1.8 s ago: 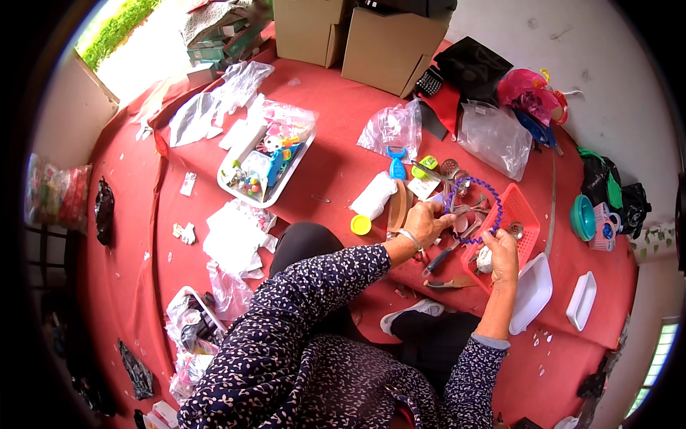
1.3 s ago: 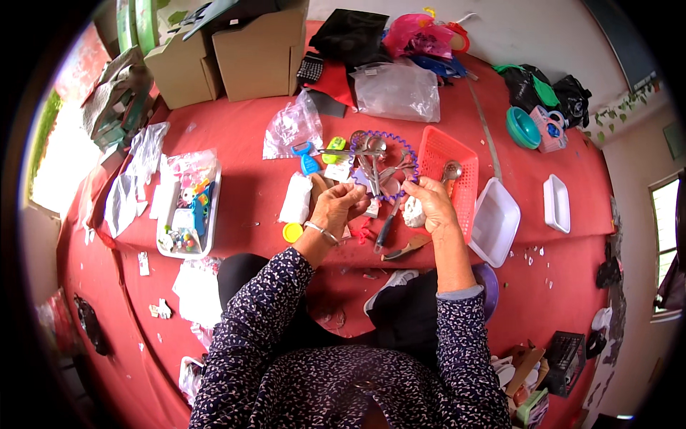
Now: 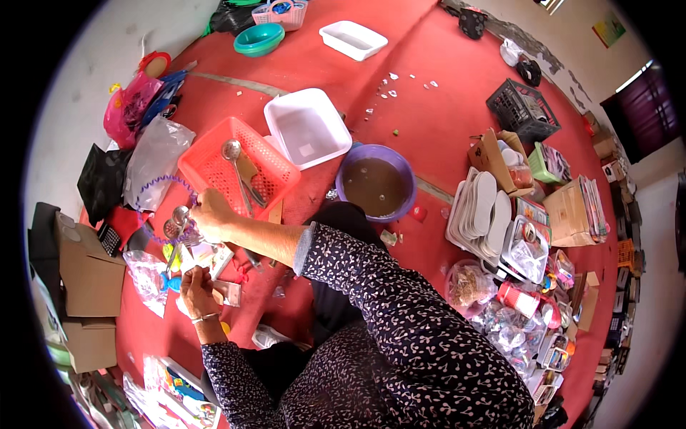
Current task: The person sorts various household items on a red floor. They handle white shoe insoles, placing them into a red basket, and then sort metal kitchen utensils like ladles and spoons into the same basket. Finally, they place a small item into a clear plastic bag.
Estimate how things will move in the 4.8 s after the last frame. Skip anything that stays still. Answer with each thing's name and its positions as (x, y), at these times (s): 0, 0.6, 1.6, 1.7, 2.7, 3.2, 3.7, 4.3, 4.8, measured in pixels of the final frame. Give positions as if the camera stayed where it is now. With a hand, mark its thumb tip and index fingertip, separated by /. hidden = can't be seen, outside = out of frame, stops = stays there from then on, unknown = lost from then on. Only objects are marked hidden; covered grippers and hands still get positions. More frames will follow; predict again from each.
purple wavy headband: (167, 197) (158, 234) (174, 404) (175, 405) (171, 398) stops
white wiping cloth: hidden (212, 239) (215, 263) (215, 264) (208, 184) (223, 213) (235, 233) (229, 278) (226, 286)
steel ladle: (179, 225) (179, 225) (179, 225) (179, 225) (179, 225) (193, 223) (197, 214) (196, 246) (172, 276)
left hand: (197, 266)/(198, 265) (188, 265)/(192, 256) (184, 401)/(184, 398) (183, 401)/(183, 397) (159, 398)/(155, 391) (247, 292)/(242, 289) (253, 293)/(255, 292) (196, 281)/(200, 286) (184, 286)/(194, 283)
right hand: (192, 211)/(197, 217) (188, 226)/(189, 228) (192, 262)/(194, 262) (192, 262)/(194, 263) (187, 164)/(189, 170) (217, 244)/(222, 237) (217, 233)/(222, 231) (205, 279)/(210, 284) (199, 291)/(208, 291)

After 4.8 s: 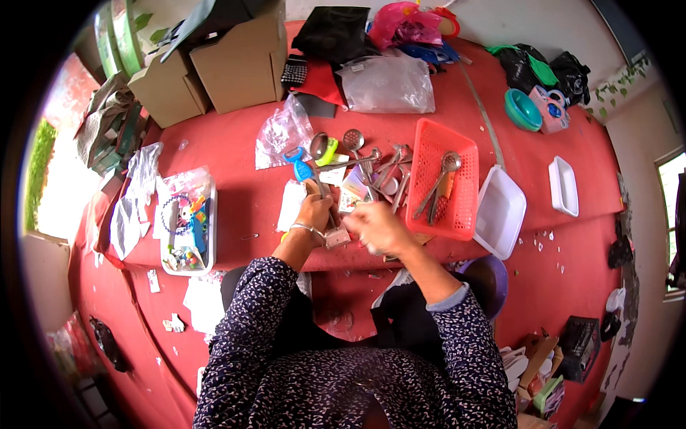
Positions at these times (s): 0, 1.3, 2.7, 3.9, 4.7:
white wiping cloth: (374, 246) (424, 142) (373, 175) (400, 210) (436, 199)
steel ladle: (322, 169) (378, 177) (384, 159) (393, 190) (446, 170)
left hand: (331, 194)/(338, 202) (356, 210)/(373, 223) (350, 204)/(363, 221) (382, 220)/(372, 198) (369, 264)/(364, 254)
right hand: (349, 220)/(354, 228) (440, 146)/(444, 131) (391, 171)/(382, 168) (397, 190)/(393, 188) (439, 180)/(442, 181)

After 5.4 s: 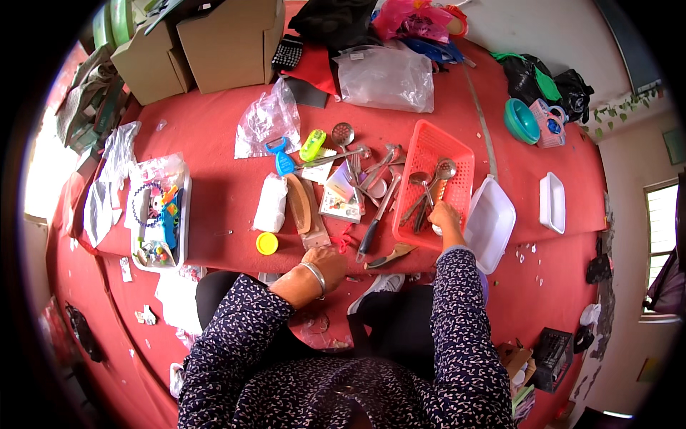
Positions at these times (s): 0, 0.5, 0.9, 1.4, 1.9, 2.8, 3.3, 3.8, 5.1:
white wiping cloth: (437, 227) (439, 217) (423, 209) (428, 188) hidden hidden (371, 203) (354, 216) (353, 266)
steel ladle: (424, 191) (458, 186) (441, 177) (440, 181) stops
bunch of steel forks and spoons: hidden hidden hidden hidden (353, 179) (351, 193) (349, 187) (347, 181) (314, 217)
left hand: (336, 273)/(334, 270) (335, 274)/(333, 270) (333, 275)/(327, 271) (332, 279)/(331, 274) (334, 294)/(337, 286) (330, 296)/(336, 285) (334, 290)/(335, 283) (338, 284)/(334, 281) (310, 192)/(321, 201)
right hand: (436, 215)/(438, 212) (436, 205)/(438, 208) (426, 194)/(427, 195) (427, 168)/(425, 172) (367, 203)/(371, 203) (352, 205)/(366, 200) (371, 181)/(379, 186) (348, 206)/(361, 200) (324, 240)/(327, 248)

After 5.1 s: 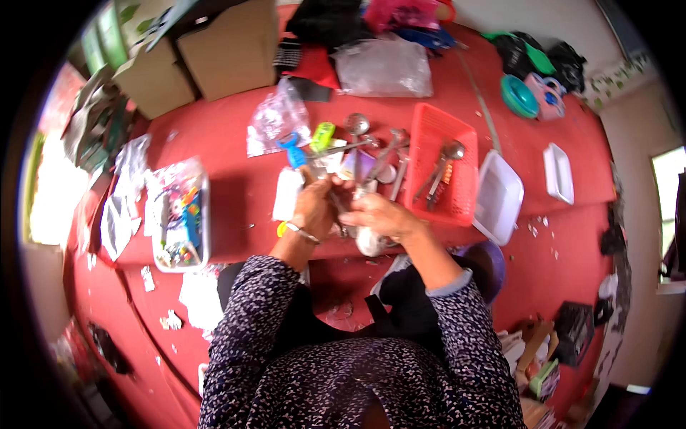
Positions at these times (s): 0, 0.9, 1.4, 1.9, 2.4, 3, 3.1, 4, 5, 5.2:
white wiping cloth: (371, 239) (456, 206) (447, 205) (449, 197) (352, 241) hidden hidden (350, 182) (381, 168) (384, 167)
bunch of steel forks and spoons: (330, 198) hidden hidden hidden (318, 177) (285, 174) (284, 171) (317, 180) (279, 179) (282, 176)
steel fork: hidden (465, 174) (452, 171) (455, 165) (327, 174) hidden hidden hidden hidden hidden
left hand: (324, 175)/(335, 182) (350, 184)/(351, 179) (336, 183)/(340, 179) (334, 179)/(342, 182) (333, 177)/(344, 188) (299, 170)/(309, 172) (299, 169)/(310, 170) (324, 183)/(336, 186) (291, 176)/(299, 175) (295, 176)/(303, 176)
right hand: (342, 217)/(345, 225) (453, 187)/(451, 191) (443, 188)/(442, 193) (445, 178)/(444, 183) (332, 220)/(328, 220) (388, 147)/(388, 149) (385, 147)/(387, 149) (330, 160)/(332, 164) (382, 151)/(384, 153) (388, 151)/(390, 153)

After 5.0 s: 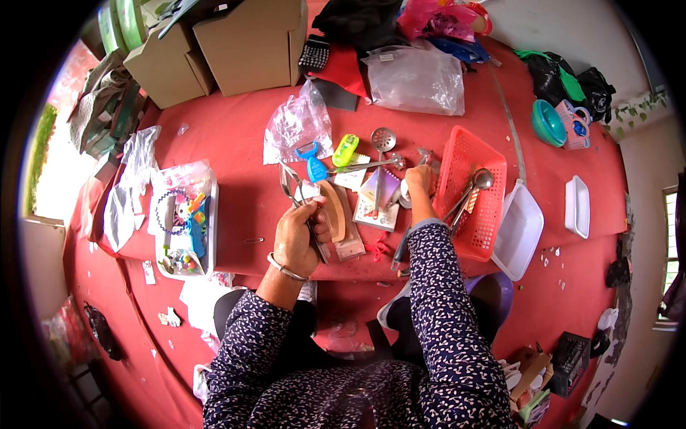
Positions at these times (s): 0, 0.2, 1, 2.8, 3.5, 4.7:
white wiping cloth: (406, 190) (409, 189) (350, 241) (386, 237) (354, 241) (454, 228)
bunch of steel forks and spoons: (300, 202) (304, 200) (317, 204) (296, 204) (298, 204) (322, 201)
small slotted steel spoon: hidden hidden (405, 186) (390, 193) (344, 197) hidden
left hand: (314, 202)/(324, 201) (319, 203)/(327, 203) (324, 200)/(341, 199) (306, 189)/(314, 191) (316, 196)/(323, 191) (340, 197)/(345, 195)
right hand: (410, 171)/(412, 174) (416, 172)/(417, 174) (339, 209)/(337, 209) (382, 212)/(377, 215) (349, 224)/(350, 224) (463, 220)/(466, 228)

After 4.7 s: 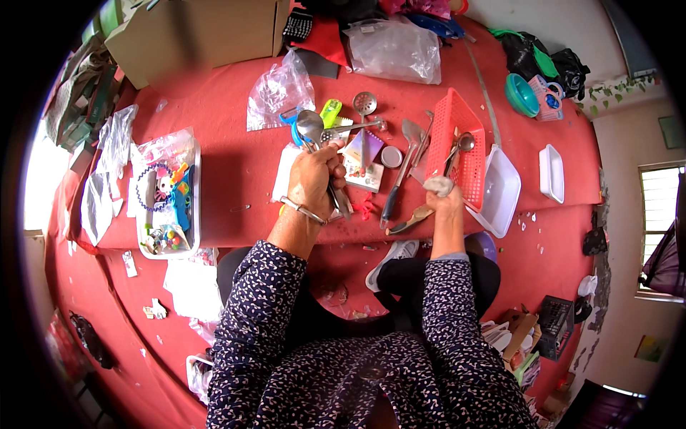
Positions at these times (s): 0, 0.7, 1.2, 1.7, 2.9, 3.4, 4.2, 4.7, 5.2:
white wiping cloth: (437, 186) (475, 181) (455, 171) (405, 191) hidden (367, 176) (390, 210) (445, 151) (384, 156)
red plastic basket: (457, 148) (500, 122) (468, 121) stops
bunch of steel forks and spoons: (318, 152) (315, 153) (332, 152) (330, 154) (335, 160) (320, 158) (356, 172) (304, 147) (360, 175)
large steel serving spoon: hidden hidden hidden (418, 151) (409, 142) (354, 137) (356, 160) (304, 138) hidden
left hand: (336, 147)/(341, 146) (330, 145)/(336, 146) (348, 152)/(361, 151) (345, 150)/(354, 150) (345, 159)/(355, 158) (333, 154)/(346, 152) (356, 156)/(369, 157) (318, 139)/(325, 138) (364, 180)/(371, 181)
right hand: (446, 178)/(450, 186) (483, 166)/(481, 164) (464, 156)/(456, 162) (415, 172)/(418, 176) (407, 150)/(410, 152) (361, 147)/(361, 154) (372, 172)/(373, 173) (460, 139)/(450, 137) (402, 150)/(401, 141)

